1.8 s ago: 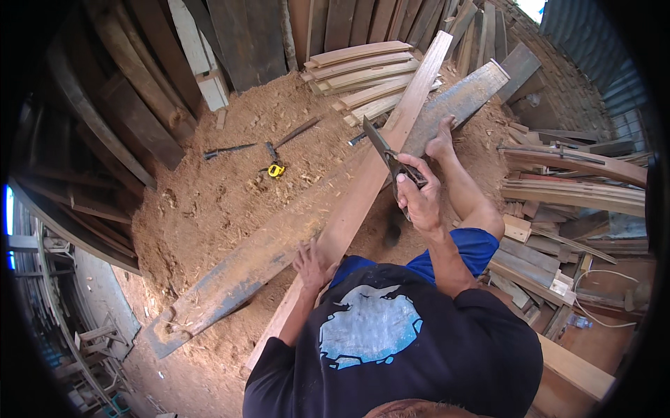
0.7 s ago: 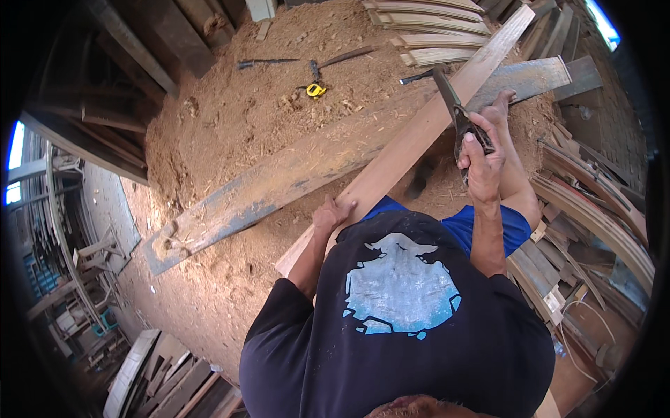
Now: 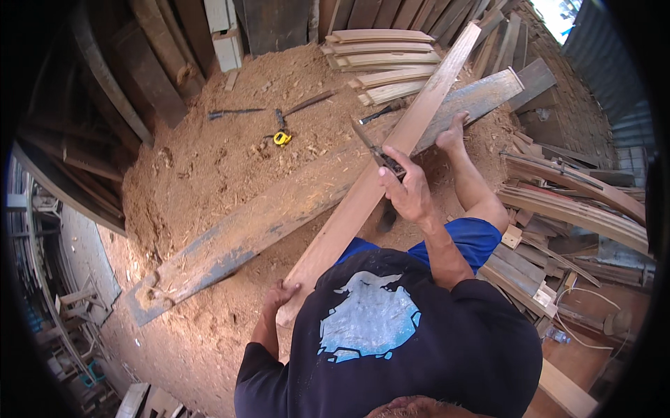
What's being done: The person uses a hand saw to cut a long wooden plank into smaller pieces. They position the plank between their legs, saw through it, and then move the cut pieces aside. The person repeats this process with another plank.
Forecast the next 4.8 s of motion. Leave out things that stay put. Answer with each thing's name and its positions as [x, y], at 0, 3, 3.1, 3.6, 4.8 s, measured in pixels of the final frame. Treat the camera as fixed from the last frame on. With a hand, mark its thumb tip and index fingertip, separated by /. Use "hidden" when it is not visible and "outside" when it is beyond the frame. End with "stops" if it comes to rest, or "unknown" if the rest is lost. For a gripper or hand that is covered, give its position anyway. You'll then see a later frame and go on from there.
long light wooden plank: [377, 180] [362, 202] [359, 205] [347, 211] [337, 231]
hand saw with dark handle: [379, 155] [412, 238] [389, 273] [375, 288] [270, 291]
left hand: [300, 285]/[281, 281] [294, 291]/[275, 285] [296, 289]/[280, 281] [291, 285]/[279, 278] [306, 297]/[293, 286]
right hand: [383, 171]/[387, 153] [404, 239]/[413, 226] [383, 278]/[390, 266] [366, 291]/[373, 284] [272, 294]/[277, 278]

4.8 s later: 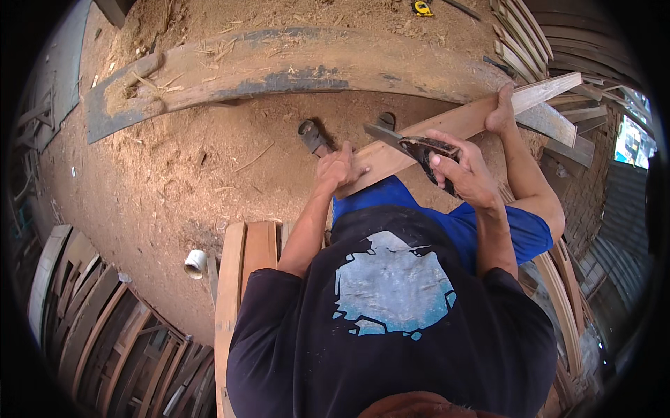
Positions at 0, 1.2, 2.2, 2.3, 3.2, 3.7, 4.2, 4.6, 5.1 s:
hand saw with dark handle: [412, 147] [392, 137] [391, 136] [390, 137] [394, 134] [390, 141] [389, 143] [387, 140] [383, 140]
right hand: [434, 154]/[425, 137] [416, 136]/[411, 133] [412, 138]/[408, 132] [410, 139]/[407, 133] [412, 141]/[411, 133] [410, 146]/[408, 139] [407, 146]/[405, 139] [403, 143]/[401, 134] [399, 143]/[397, 135]

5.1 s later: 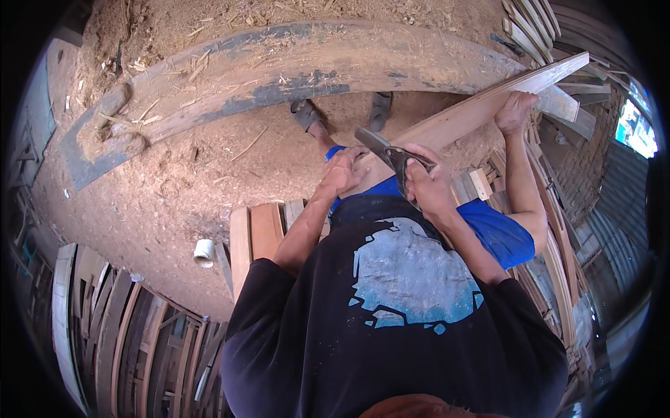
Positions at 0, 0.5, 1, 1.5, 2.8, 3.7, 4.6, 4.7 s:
hand saw with dark handle: [394, 157] [393, 155] [399, 160] [397, 162] [383, 148] [400, 164] [404, 166] [409, 174]
right hand: [410, 162]/[408, 150] [411, 155]/[410, 145] [418, 164]/[418, 152] [415, 164]/[415, 153] [400, 142]/[399, 134] [415, 164]/[412, 153] [419, 169]/[418, 156] [423, 178]/[423, 164]

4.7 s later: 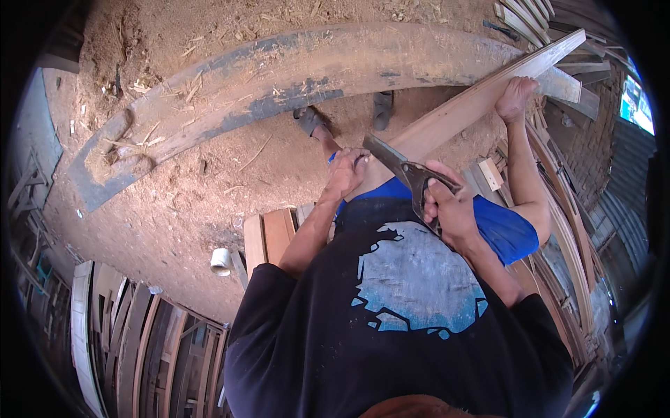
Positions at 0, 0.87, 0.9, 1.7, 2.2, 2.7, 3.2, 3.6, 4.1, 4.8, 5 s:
hand saw with dark handle: [410, 173] [376, 147] [375, 146] [377, 146] [380, 148] [382, 149] [384, 152] [373, 146] [375, 143] [417, 185] [377, 148]
right hand: [424, 177]/[424, 163] [389, 145]/[390, 136] [389, 144]/[389, 136] [394, 144]/[393, 136] [393, 148]/[392, 141] [399, 149]/[397, 141] [400, 151]/[399, 143] [383, 142]/[384, 133] [389, 145]/[389, 137] [430, 188]/[426, 173] [388, 152]/[388, 141]

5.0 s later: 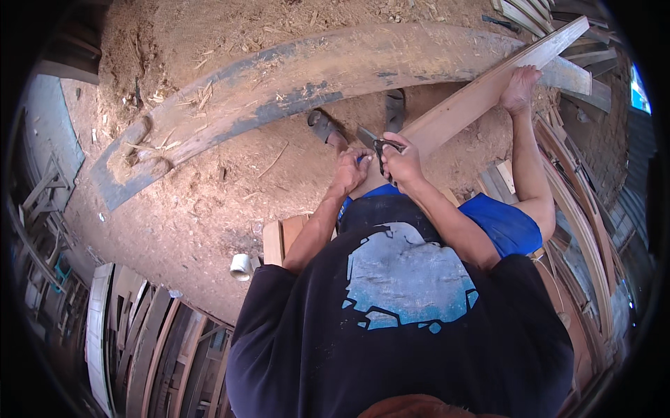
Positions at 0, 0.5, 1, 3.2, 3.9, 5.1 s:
long light wooden plank: [459, 109] [458, 106] [457, 105] [444, 90] [496, 65] [483, 52]
hand saw with dark handle: [377, 144] [378, 142] [379, 145] [487, 46] [544, 74] [539, 124]
left hand: [367, 157]/[368, 152] [368, 156]/[369, 152] [369, 155]/[370, 151] [331, 132]/[333, 117] [317, 118]/[310, 102] [305, 94]/[300, 73]
right hand: [388, 146]/[388, 137] [388, 148]/[387, 138] [389, 146]/[389, 137] [497, 55]/[494, 38] [539, 85]/[538, 66] [538, 130]/[539, 119]

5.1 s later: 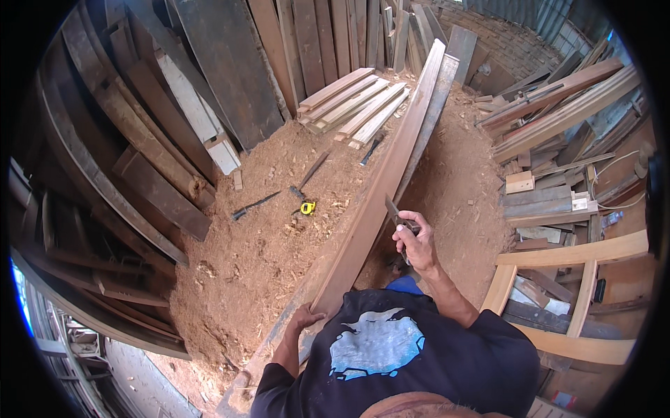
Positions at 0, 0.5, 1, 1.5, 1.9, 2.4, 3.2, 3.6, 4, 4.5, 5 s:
long light wooden plank: [384, 188] [391, 189] [408, 201] [424, 197] [429, 192] [430, 193] [429, 195] [393, 211] [386, 226] [333, 212] [317, 211]
hand saw with dark handle: [400, 220] [403, 221] [448, 209] [469, 228] [467, 230] [431, 284] [434, 279] [392, 307] [388, 314] [379, 291] [458, 323]
left hand: [325, 316]/[316, 305] [339, 319]/[334, 311] [365, 322]/[351, 326] [395, 311]/[378, 316] [406, 302]/[393, 308] [413, 304]/[396, 312] [419, 304]/[403, 301] [370, 327]/[357, 322] [363, 334]/[337, 318] [280, 315]/[269, 279] [263, 298]/[258, 265]
right hand: [400, 227]/[399, 216] [403, 225]/[404, 215] [445, 215]/[446, 204] [469, 230]/[469, 220] [463, 233]/[464, 225] [424, 283]/[429, 281] [423, 274]/[424, 273] [379, 297]/[381, 294] [371, 301]/[370, 297] [379, 278]/[379, 279] [459, 305]/[458, 309]

